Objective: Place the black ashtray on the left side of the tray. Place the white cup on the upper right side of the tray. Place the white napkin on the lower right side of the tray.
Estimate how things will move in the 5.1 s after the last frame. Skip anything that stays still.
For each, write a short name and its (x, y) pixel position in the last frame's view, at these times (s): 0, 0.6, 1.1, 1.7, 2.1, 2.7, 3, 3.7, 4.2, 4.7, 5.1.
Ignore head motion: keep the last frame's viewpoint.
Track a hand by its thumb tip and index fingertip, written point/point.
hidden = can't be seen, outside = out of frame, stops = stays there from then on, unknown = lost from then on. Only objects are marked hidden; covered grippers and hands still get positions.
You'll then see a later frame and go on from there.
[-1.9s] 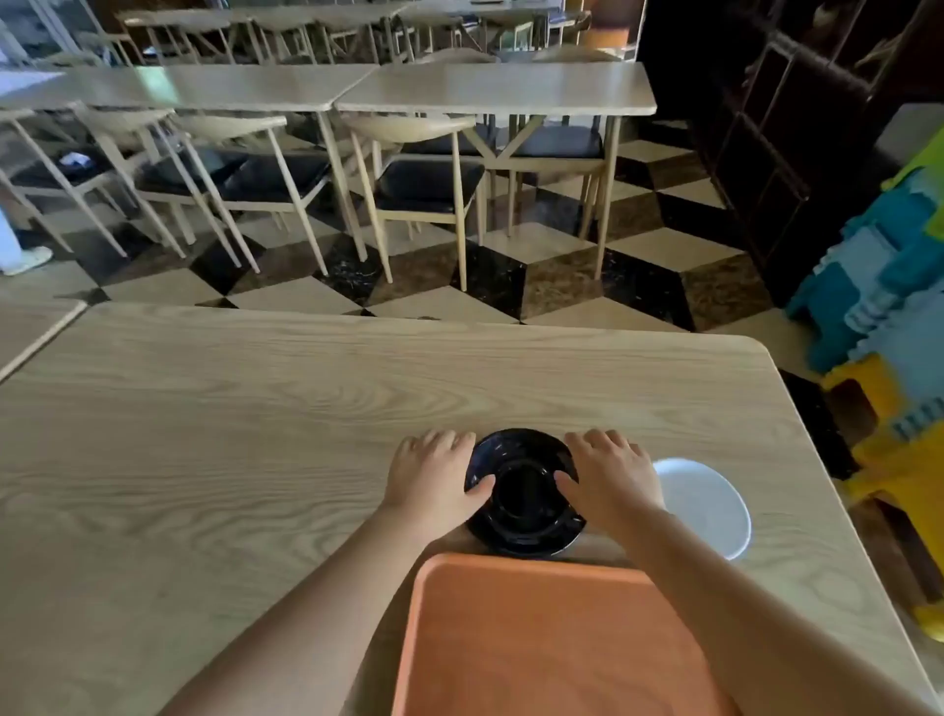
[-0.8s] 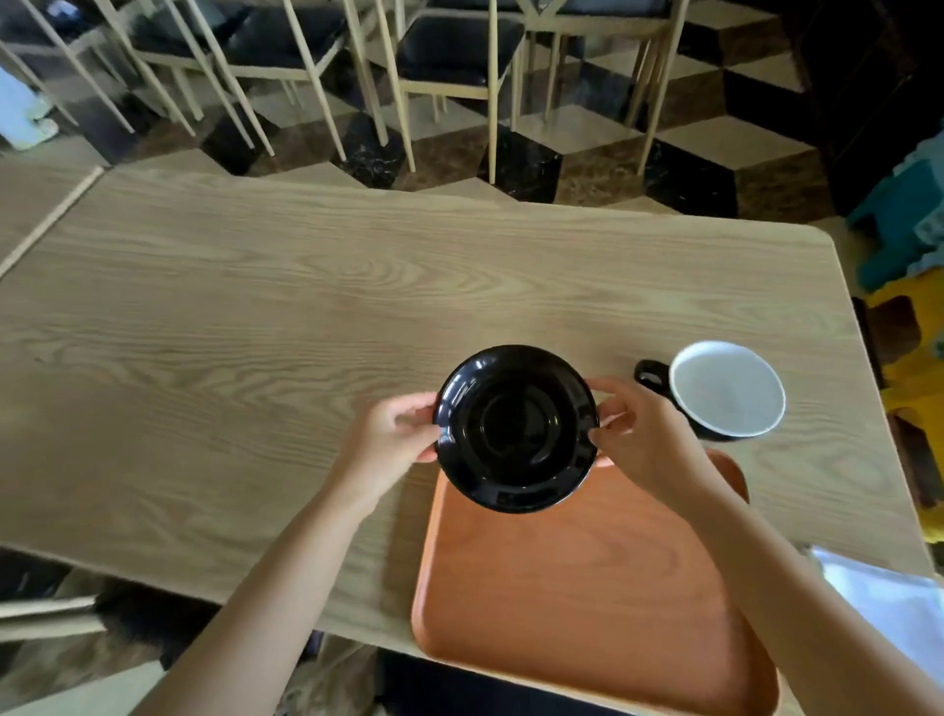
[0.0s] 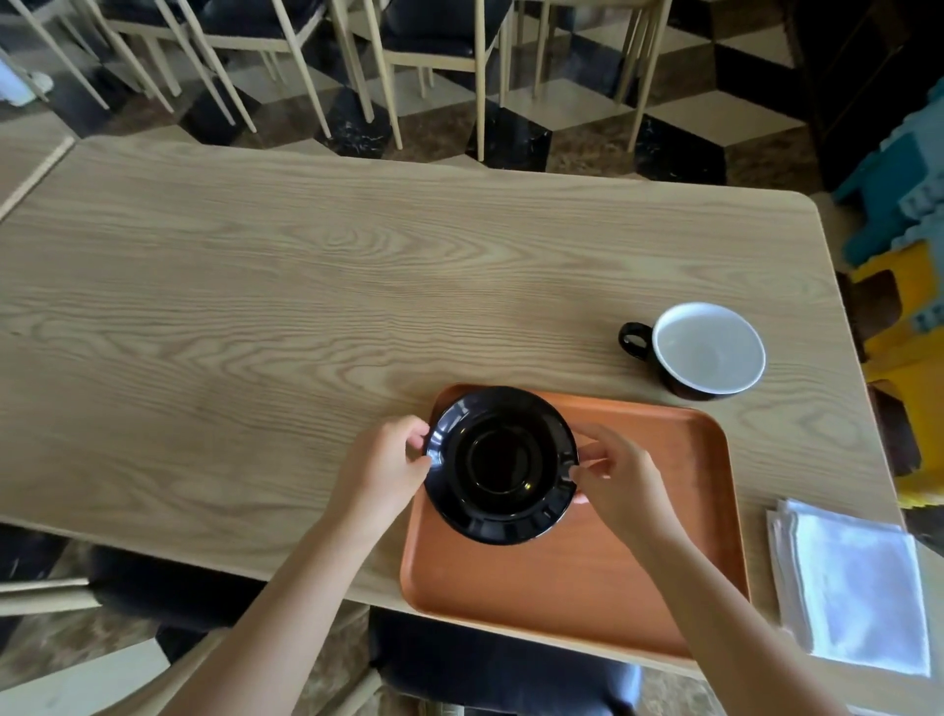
black cup with white interior: (706, 351) (706, 351) (706, 351) (700, 351) (701, 398) (689, 443) (688, 434) stops
folded white napkin: (850, 586) (850, 586) (850, 586) (850, 586) (850, 586) (850, 586) (850, 586) (850, 586) (850, 586) (828, 584) (681, 575)
left hand: (426, 457)/(432, 433) (424, 451)/(428, 432) (601, 403)/(594, 355) (655, 386)/(644, 352) (653, 450)/(651, 403) (646, 492)/(634, 447) (647, 478)/(634, 438) (834, 706)/(859, 613) (828, 710)/(827, 615) (794, 634)/(717, 535) (642, 623)/(653, 541)
right hand: (578, 471)/(559, 424) (570, 462)/(553, 416) (709, 403)/(718, 346) (710, 404)/(735, 364) (724, 473)/(740, 410) (715, 524)/(728, 461) (717, 507)/(726, 444) (868, 621)/(874, 587) (906, 626)/(884, 588) (926, 622)/outside (738, 624)/(717, 555)

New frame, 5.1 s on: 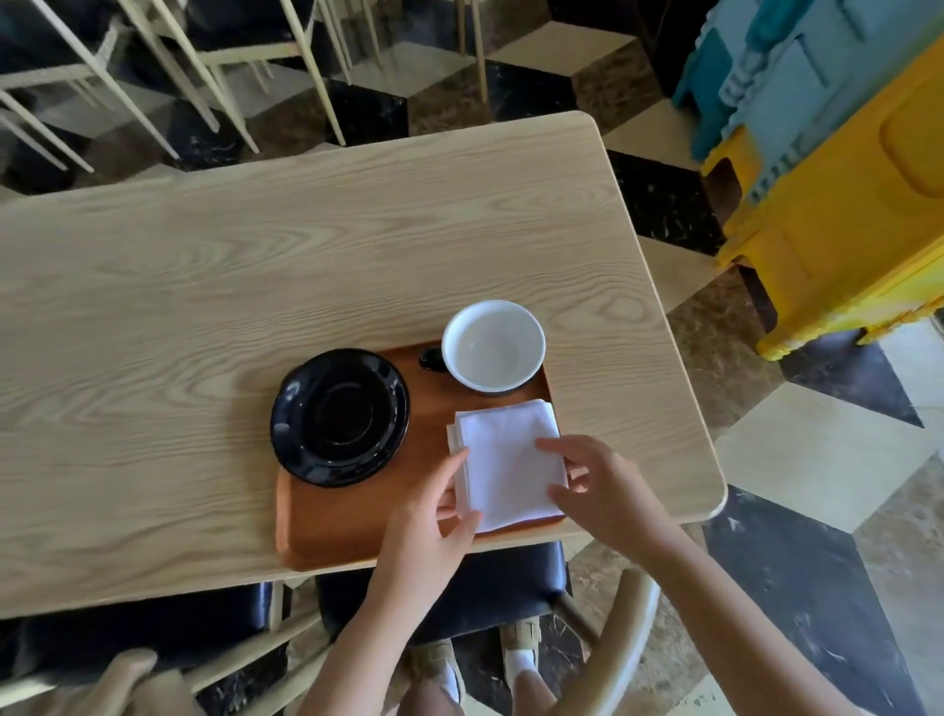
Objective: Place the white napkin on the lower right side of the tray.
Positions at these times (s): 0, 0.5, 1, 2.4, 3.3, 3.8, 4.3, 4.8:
black cup with white interior: (493, 347) (493, 347) (493, 347) (493, 347) (493, 347) (487, 352) (473, 367) (474, 367)
left hand: (478, 514)/(470, 445) (475, 526)/(468, 466) (472, 519)/(473, 461) (329, 572)/(334, 508) (457, 354)/(441, 324) (449, 360)/(437, 332) (431, 379)/(418, 350) (478, 479)/(486, 435)
right hand: (554, 487)/(532, 440) (552, 515)/(542, 467) (531, 502)/(526, 451) (404, 535)/(388, 489) (538, 346)/(547, 309) (534, 348)/(523, 313) (523, 355)/(503, 319) (539, 444)/(539, 402)

